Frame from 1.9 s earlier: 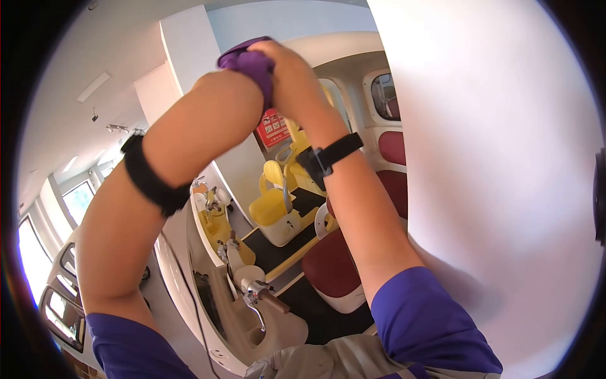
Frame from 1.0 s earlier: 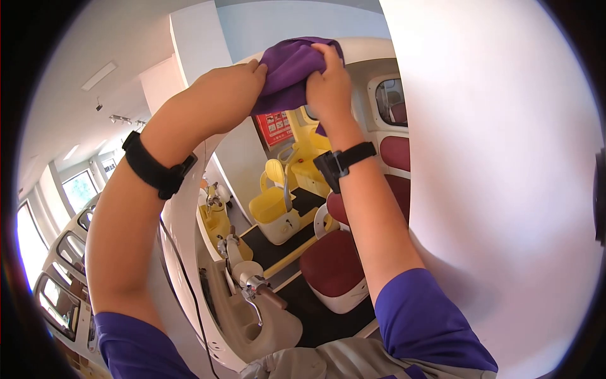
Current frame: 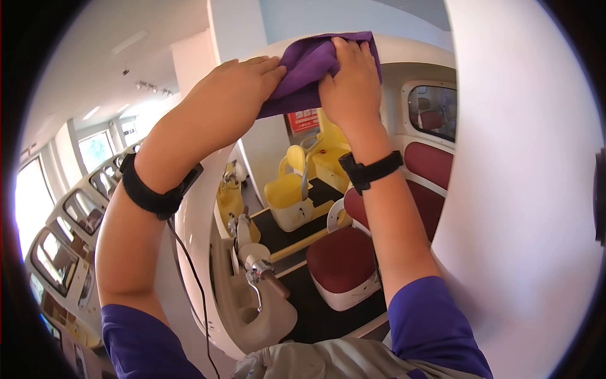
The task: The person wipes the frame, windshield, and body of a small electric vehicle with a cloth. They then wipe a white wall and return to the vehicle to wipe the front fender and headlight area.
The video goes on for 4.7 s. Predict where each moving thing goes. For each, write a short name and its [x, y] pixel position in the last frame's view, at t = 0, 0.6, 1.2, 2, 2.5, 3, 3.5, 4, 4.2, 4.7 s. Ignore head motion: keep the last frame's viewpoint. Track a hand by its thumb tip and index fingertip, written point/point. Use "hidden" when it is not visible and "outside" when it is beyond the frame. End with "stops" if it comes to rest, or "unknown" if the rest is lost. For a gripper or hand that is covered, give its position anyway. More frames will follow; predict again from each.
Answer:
purple cloth: [309, 70] [192, 184] [192, 293] [183, 288] [205, 327] [195, 301] [189, 302] [195, 298] [196, 308] [173, 262]
left hand: [249, 90]/[280, 66] [171, 220]/[174, 188] [192, 306]/[185, 293] [193, 308]/[178, 286] [211, 336]/[199, 320] [201, 312]/[193, 298] [195, 316]/[188, 302] [201, 325]/[192, 309] [199, 327]/[187, 311] [181, 280]/[171, 255]
right hand: [319, 71]/[335, 40] [206, 146]/[187, 115] [190, 301]/[182, 290] [177, 304]/[178, 283] [206, 334]/[198, 325] [189, 312]/[186, 299] [185, 311]/[181, 297] [182, 307]/[179, 290] [185, 320]/[181, 304] [175, 270]/[163, 249]

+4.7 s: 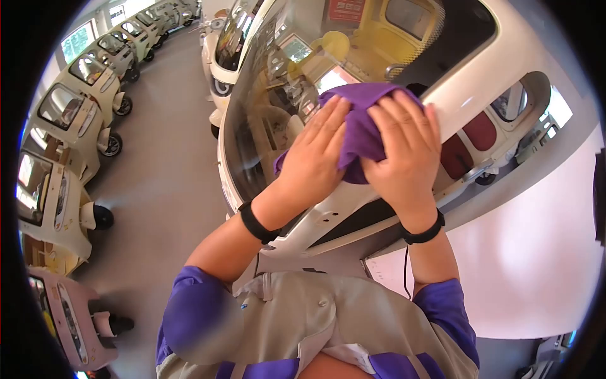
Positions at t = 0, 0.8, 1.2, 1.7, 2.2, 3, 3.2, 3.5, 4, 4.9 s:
purple cloth: [361, 127] [236, 172] [294, 123] [247, 171] [281, 166] [287, 176] [282, 138] [262, 125] [245, 97] [234, 108]
left hand: [340, 156]/[347, 116] [242, 179]/[240, 158] [291, 144]/[297, 108] [251, 180]/[248, 157] [272, 186]/[280, 165] [261, 154]/[268, 134] [252, 129]/[258, 113] [238, 129]/[240, 114] [233, 115]/[233, 108] [220, 132]/[221, 127]
right hand: [368, 142]/[370, 106] [242, 189]/[240, 169] [300, 141]/[301, 111] [240, 181]/[242, 159] [292, 184]/[285, 161] [338, 176]/[331, 150] [346, 112]/[345, 107] [269, 137]/[276, 115] [246, 94]/[250, 69] [229, 108]/[231, 94]

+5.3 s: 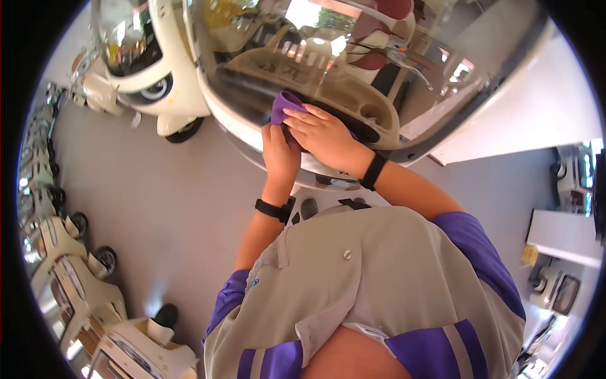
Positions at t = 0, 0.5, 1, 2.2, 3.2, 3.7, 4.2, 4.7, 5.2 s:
purple cloth: [288, 110] [482, 93] [496, 102] [506, 106] [515, 81] [513, 88] [529, 66] hidden [535, 59]
left hand: [287, 137]/[285, 126] [453, 113]/[470, 104] [488, 112]/[503, 106] [501, 100]/[513, 93] [503, 97]/[516, 83] [507, 92]/[523, 77] [525, 64]/[545, 50] unknown
right hand: [302, 136]/[293, 124] [478, 115]/[478, 107] [485, 113]/[497, 102] [496, 103]/[509, 92] [506, 92]/[525, 75] [500, 94]/[515, 77] [515, 70]/[531, 54] unknown

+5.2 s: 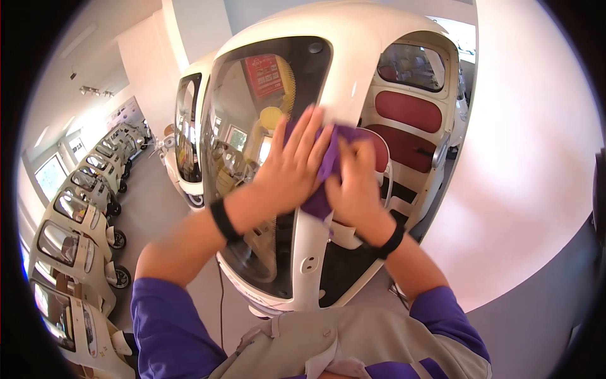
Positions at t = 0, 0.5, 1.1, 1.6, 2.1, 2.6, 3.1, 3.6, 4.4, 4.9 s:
purple cloth: [328, 163] [320, 184] [309, 192] [293, 248] [366, 257] [500, 249] [551, 208] [578, 206] [567, 220] [567, 193]
left hand: [321, 167]/[326, 123] [312, 191]/[311, 151] [301, 204]/[287, 168] [293, 256]/[278, 231] [362, 249]/[359, 239] [494, 230]/[500, 225] [539, 205]/[544, 200] [570, 205]/[577, 200] [570, 232]/[573, 227] [570, 213]/[573, 203]
right hand: [336, 170]/[339, 136] [327, 198]/[326, 165] [313, 203]/[315, 172] [293, 264]/[286, 248] [368, 265]/[367, 244] [500, 254]/[511, 239] [543, 221]/[545, 211] [571, 218]/[575, 210] [560, 221]/[563, 210] [561, 193]/[565, 183]

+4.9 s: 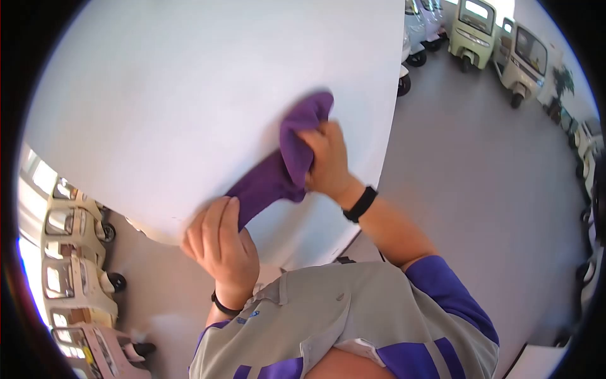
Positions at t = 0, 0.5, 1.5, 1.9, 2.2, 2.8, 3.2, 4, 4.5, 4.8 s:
purple cloth: [287, 159] [381, 45] [400, 15] [373, 48] [375, 60] [337, 156] [287, 161] [252, 254] [218, 270] [216, 258]
left hand: [233, 219]/[237, 198] [348, 64]/[351, 48] [384, 27]/[388, 13] [354, 70]/[358, 60] [354, 82]/[357, 70] [317, 169]/[312, 167] [286, 193]/[278, 199] [249, 252]/[236, 255] [187, 240]/[178, 233] [219, 243]/[215, 237]
right hand: [295, 155]/[286, 132] [385, 47]/[388, 23] [395, 12]/[395, 3] [388, 51]/[381, 42] [393, 57]/[386, 50] [352, 152]/[338, 156] [311, 162]/[291, 176] [261, 244]/[249, 252] [240, 284]/[235, 288] [206, 275]/[200, 270]

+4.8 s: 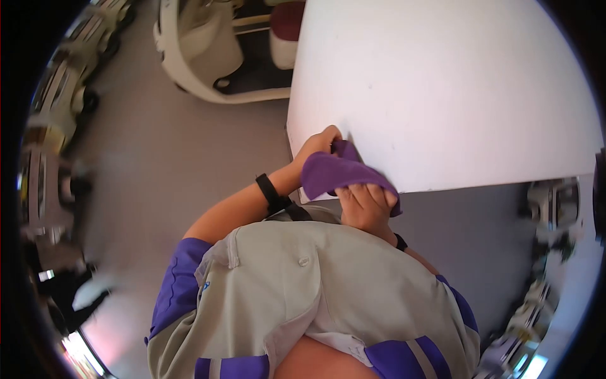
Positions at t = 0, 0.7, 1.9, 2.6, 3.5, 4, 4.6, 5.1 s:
purple cloth: [346, 172] [320, 100] [161, 2] [154, 13] [153, 14] [149, 26] [148, 26] [149, 21]
left hand: [341, 151]/[338, 141] [317, 101]/[323, 91] [154, 9]/[149, 9] [153, 18]/[151, 12] [151, 23]/[151, 16] [146, 29]/[149, 24] [146, 30]/[148, 26] [149, 21]/[152, 17]
right hand: [340, 191]/[338, 182] [323, 104]/[324, 85] [155, 6]/[151, 3] [145, 19]/[143, 11] [144, 20]/[143, 11] [144, 32]/[145, 23] [143, 32]/[145, 24] [144, 25]/[146, 18]

